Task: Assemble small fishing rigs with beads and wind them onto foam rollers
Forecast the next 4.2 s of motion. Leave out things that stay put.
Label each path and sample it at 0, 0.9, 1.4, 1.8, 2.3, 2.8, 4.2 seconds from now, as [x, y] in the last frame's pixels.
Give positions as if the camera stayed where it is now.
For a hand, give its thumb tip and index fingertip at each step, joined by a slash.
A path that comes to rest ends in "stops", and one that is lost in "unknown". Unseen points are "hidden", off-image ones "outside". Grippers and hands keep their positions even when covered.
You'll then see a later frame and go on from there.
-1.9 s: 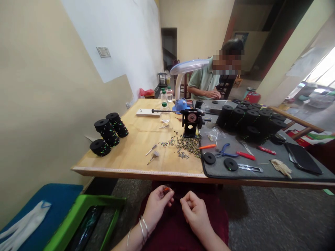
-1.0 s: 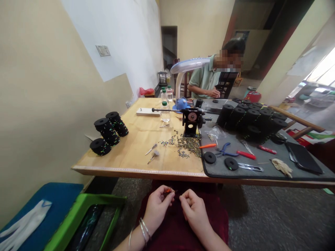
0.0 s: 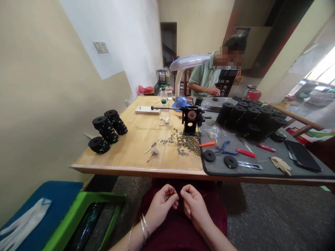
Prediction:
left hand: [180, 194]/[176, 195] [178, 194]/[177, 196] [176, 191]/[176, 192] [168, 186]/[168, 186] [177, 193]/[179, 191] [176, 190]/[176, 194] [153, 139]/[154, 141]
right hand: [182, 189]/[183, 193] [178, 190]/[181, 197] [175, 197]/[179, 201] [181, 193]/[185, 198] [180, 193]/[183, 200] [174, 192]/[173, 186] [184, 187]/[186, 193]

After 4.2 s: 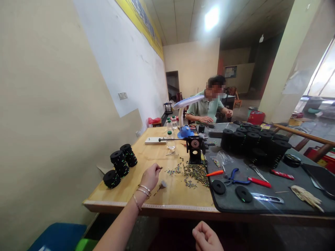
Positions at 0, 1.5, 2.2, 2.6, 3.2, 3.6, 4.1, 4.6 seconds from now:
left hand: [160, 170]/[161, 172] [189, 241]/[184, 245] [191, 236]/[187, 240] [190, 236]/[186, 238] [189, 237]/[185, 240] [190, 241]/[187, 245] [191, 248]/[191, 250] outside/[190, 244]
right hand: [193, 227]/[197, 237] [187, 233]/[189, 243] [190, 231]/[194, 244] [187, 239]/outside [187, 238]/outside [188, 235]/[190, 242] [193, 228]/[196, 240] [193, 228]/[197, 240]

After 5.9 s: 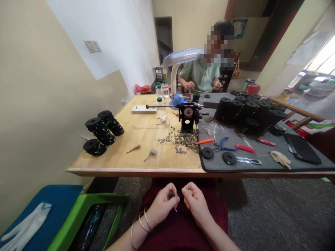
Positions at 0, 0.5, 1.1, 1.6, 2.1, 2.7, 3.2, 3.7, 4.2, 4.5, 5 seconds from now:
left hand: [179, 198]/[176, 197] [176, 199]/[177, 199] [177, 190]/[178, 192] [177, 191]/[177, 195] [178, 192]/[177, 195] [180, 192]/[178, 196] [180, 191]/[177, 195] [180, 192]/[178, 196] [181, 194]/[179, 195] [179, 191]/[177, 197] [180, 189]/[177, 192]
right hand: [182, 187]/[186, 194] [182, 187]/[185, 194] [183, 187]/[184, 193] [181, 190]/[181, 193] [181, 191]/[184, 198] [179, 192]/[181, 198] [179, 192]/[181, 198] [179, 192]/[181, 198] [180, 194]/[181, 200] [180, 195]/[180, 201] [179, 192]/[181, 199]

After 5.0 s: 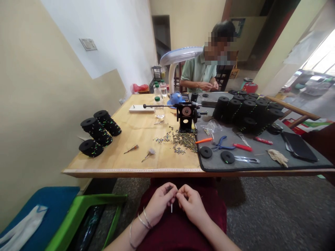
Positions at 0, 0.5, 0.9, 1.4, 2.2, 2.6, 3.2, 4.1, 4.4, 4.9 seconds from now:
right hand: [177, 192]/[179, 199] [177, 193]/[179, 198] [177, 194]/[179, 201] [178, 193]/[179, 201] [179, 192]/[180, 199] [180, 193]/[181, 200] [182, 194]/[183, 199] [183, 194]/[185, 198] [185, 191]/[187, 196] [185, 190]/[188, 195]

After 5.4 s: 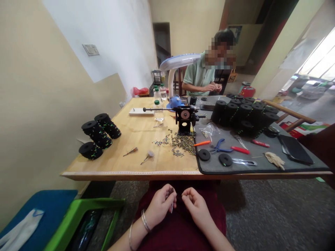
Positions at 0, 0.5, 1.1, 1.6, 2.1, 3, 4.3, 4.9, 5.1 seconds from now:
right hand: [183, 194]/[184, 198] [188, 189]/[190, 196] [182, 190]/[184, 196] [181, 191]/[182, 196] [181, 191]/[183, 196] [178, 193]/[179, 196] [179, 193]/[181, 198] [181, 194]/[183, 198] [183, 192]/[184, 196]

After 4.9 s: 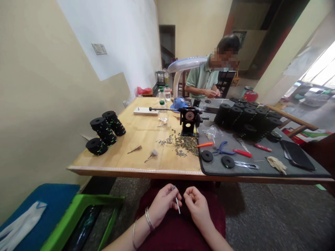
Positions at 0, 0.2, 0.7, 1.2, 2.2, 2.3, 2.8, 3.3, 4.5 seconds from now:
left hand: [180, 188]/[177, 193] [182, 190]/[179, 194] [185, 196]/[183, 192] [185, 196]/[180, 195] [188, 197]/[181, 196] [188, 197]/[181, 197] [185, 192]/[180, 193] [183, 189]/[179, 190] [177, 186]/[174, 189]
right hand: [184, 193]/[185, 197] [186, 191]/[187, 195] [191, 193]/[188, 194] [188, 193]/[191, 199] [182, 191]/[185, 195] [183, 192]/[186, 195] [184, 193]/[188, 197] stops

